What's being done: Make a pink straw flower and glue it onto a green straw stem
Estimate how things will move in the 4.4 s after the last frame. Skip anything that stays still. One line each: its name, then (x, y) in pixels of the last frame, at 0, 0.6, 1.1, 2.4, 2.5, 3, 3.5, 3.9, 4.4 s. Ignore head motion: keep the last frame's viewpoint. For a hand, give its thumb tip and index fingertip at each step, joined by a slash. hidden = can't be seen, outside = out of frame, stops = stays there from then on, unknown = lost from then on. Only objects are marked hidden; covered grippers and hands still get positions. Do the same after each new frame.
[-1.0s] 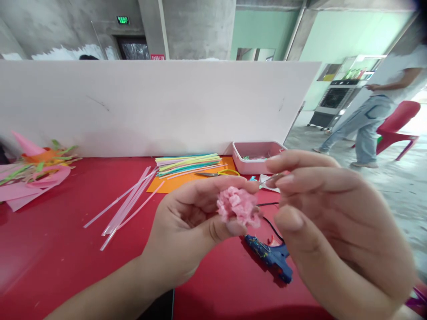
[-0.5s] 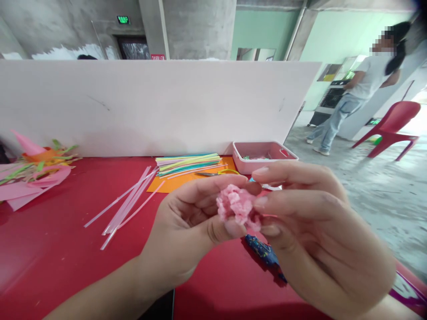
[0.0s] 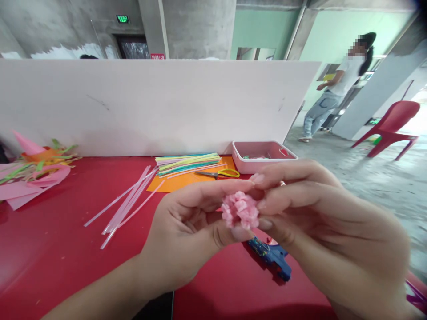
pink flower on a wire stem: (240, 211) (235, 193) (240, 206) (237, 189) (234, 184) (250, 189) (231, 197) stops
left hand: (255, 227)/(250, 187) (246, 197)/(245, 183) (250, 215)/(254, 198) (246, 202)/(245, 176) (243, 192)/(240, 169) (229, 203)/(246, 161) (232, 202)/(242, 190) (232, 200)/(243, 192) (236, 207)/(261, 189)
right hand: (255, 210)/(258, 216) (255, 207)/(247, 206) (255, 216)/(253, 218) (252, 196)/(264, 182) (249, 191)/(254, 172) (245, 181)/(229, 187) (228, 192)/(221, 204) (229, 194)/(224, 205) (230, 195)/(226, 203)

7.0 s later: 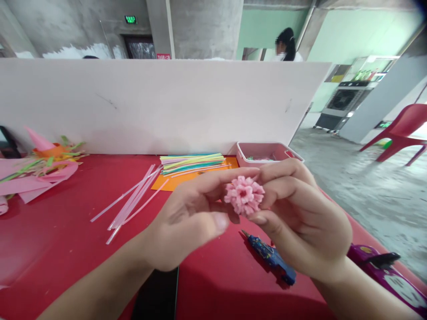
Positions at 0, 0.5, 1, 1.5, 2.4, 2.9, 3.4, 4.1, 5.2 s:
pink flower on a wire stem: (244, 195) (243, 191) (245, 196) (249, 194) (243, 185) (242, 183) (242, 186) (243, 189) (244, 192)
left hand: (242, 211)/(268, 176) (228, 182)/(261, 180) (235, 188)/(266, 185) (240, 187)/(259, 178) (236, 186)/(246, 169) (237, 183)/(250, 174) (239, 186)/(250, 169) (238, 192)/(254, 174) (234, 201)/(254, 178)
right hand: (246, 212)/(258, 214) (253, 206)/(250, 206) (255, 206)/(250, 206) (257, 197)/(254, 197) (256, 188)/(247, 186) (251, 189)/(249, 182) (254, 192)/(244, 190) (254, 192)/(253, 180) (258, 195)/(246, 190)

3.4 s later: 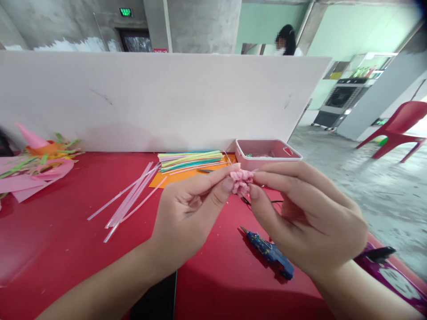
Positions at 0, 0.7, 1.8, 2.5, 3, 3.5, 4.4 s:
pink flower on a wire stem: (242, 181) (242, 184) (244, 188) (247, 193) (240, 180) (245, 179) (245, 186)
left hand: (238, 181)/(251, 164) (238, 187)/(254, 169) (233, 197)/(255, 172) (239, 200)/(259, 176) (235, 176)/(251, 167) (243, 184)/(257, 171) (236, 175)/(241, 204)
right hand: (254, 187)/(244, 186) (255, 188)/(253, 175) (259, 190)/(247, 185) (261, 191)/(248, 190) (253, 182)/(246, 174) (256, 172)/(249, 180) (259, 187)/(255, 191)

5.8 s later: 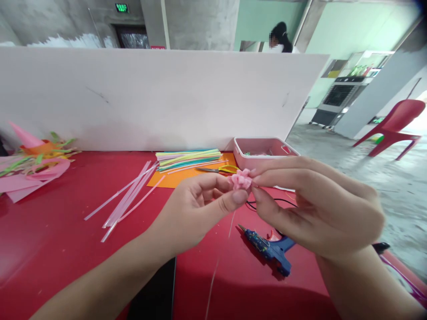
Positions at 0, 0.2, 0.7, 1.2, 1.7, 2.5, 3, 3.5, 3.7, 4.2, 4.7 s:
pink flower on a wire stem: (242, 180) (239, 178) (239, 178) (237, 178) (239, 186) (233, 183) (237, 180) (238, 172) (240, 174) (239, 176) (231, 180)
left hand: (253, 192)/(248, 200) (254, 193)/(250, 199) (255, 189)/(247, 195) (238, 193)/(243, 176) (231, 191)/(239, 176) (231, 191)/(234, 177) (235, 191)/(232, 181) (241, 185)/(233, 180) (244, 187)/(233, 184) (244, 190)/(232, 188) (236, 186)/(236, 173)
right hand: (259, 184)/(251, 189) (256, 182)/(249, 189) (253, 185)/(249, 196) (252, 189)/(245, 196) (233, 203)/(240, 168) (233, 206)/(241, 164) (249, 189)/(247, 197) (254, 183)/(246, 178) (255, 183)/(248, 179) (257, 186)/(249, 182) (255, 190)/(254, 175)

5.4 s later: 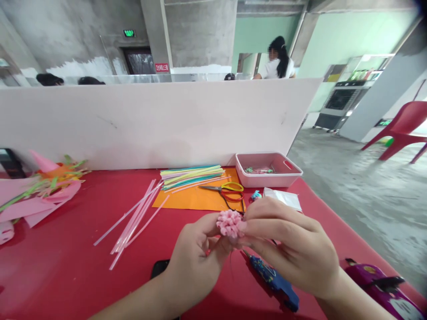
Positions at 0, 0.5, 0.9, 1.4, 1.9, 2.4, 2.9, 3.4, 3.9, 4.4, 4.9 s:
pink flower on a wire stem: (230, 223) (239, 226) (206, 217) (207, 226) (214, 234) (202, 232) (201, 239) (211, 263) (208, 247) (214, 255) (192, 241)
bunch of blue and pink flowers: (256, 197) (256, 197) (256, 197) (252, 195) (246, 240) (243, 238) (238, 261) (250, 266) (240, 251) (244, 252) (265, 204)
left hand: (240, 233)/(248, 230) (252, 240)/(256, 238) (210, 221)/(213, 219) (203, 228)/(212, 224) (210, 232)/(221, 225) (204, 234)/(205, 232) (206, 242)/(205, 245) (217, 255)/(209, 267) (214, 251)/(212, 255) (215, 253)/(217, 254) (187, 240)/(189, 251)
right hand: (248, 233)/(240, 233) (255, 234)/(247, 233) (262, 206)/(258, 204) (256, 188)/(255, 186) (232, 230)/(230, 240) (219, 242)/(217, 244) (221, 253)/(216, 266) (222, 251)/(225, 275) (226, 254)/(227, 273) (227, 251)/(227, 270) (268, 208)/(270, 209)

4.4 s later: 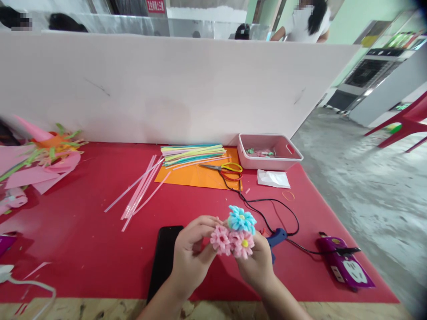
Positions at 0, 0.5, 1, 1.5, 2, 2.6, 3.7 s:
pink flower on a wire stem: (222, 240) (200, 225) (199, 215) (191, 199) (179, 175) (180, 169) (180, 169)
bunch of blue and pink flowers: (242, 231) (262, 188) (260, 186) (260, 186) (260, 186) hidden hidden
left hand: (222, 239)/(224, 239) (195, 224)/(197, 233) (201, 221)/(201, 223) (198, 203)/(194, 207) (178, 175)/(182, 174) (184, 171)/(183, 176) (184, 171)/(182, 176)
right hand: (231, 234)/(229, 248) (266, 193)/(267, 193) (237, 199)/(233, 199) (202, 223)/(201, 228) (202, 166)/(202, 162) (189, 148)/(188, 144) (190, 147)/(191, 142)

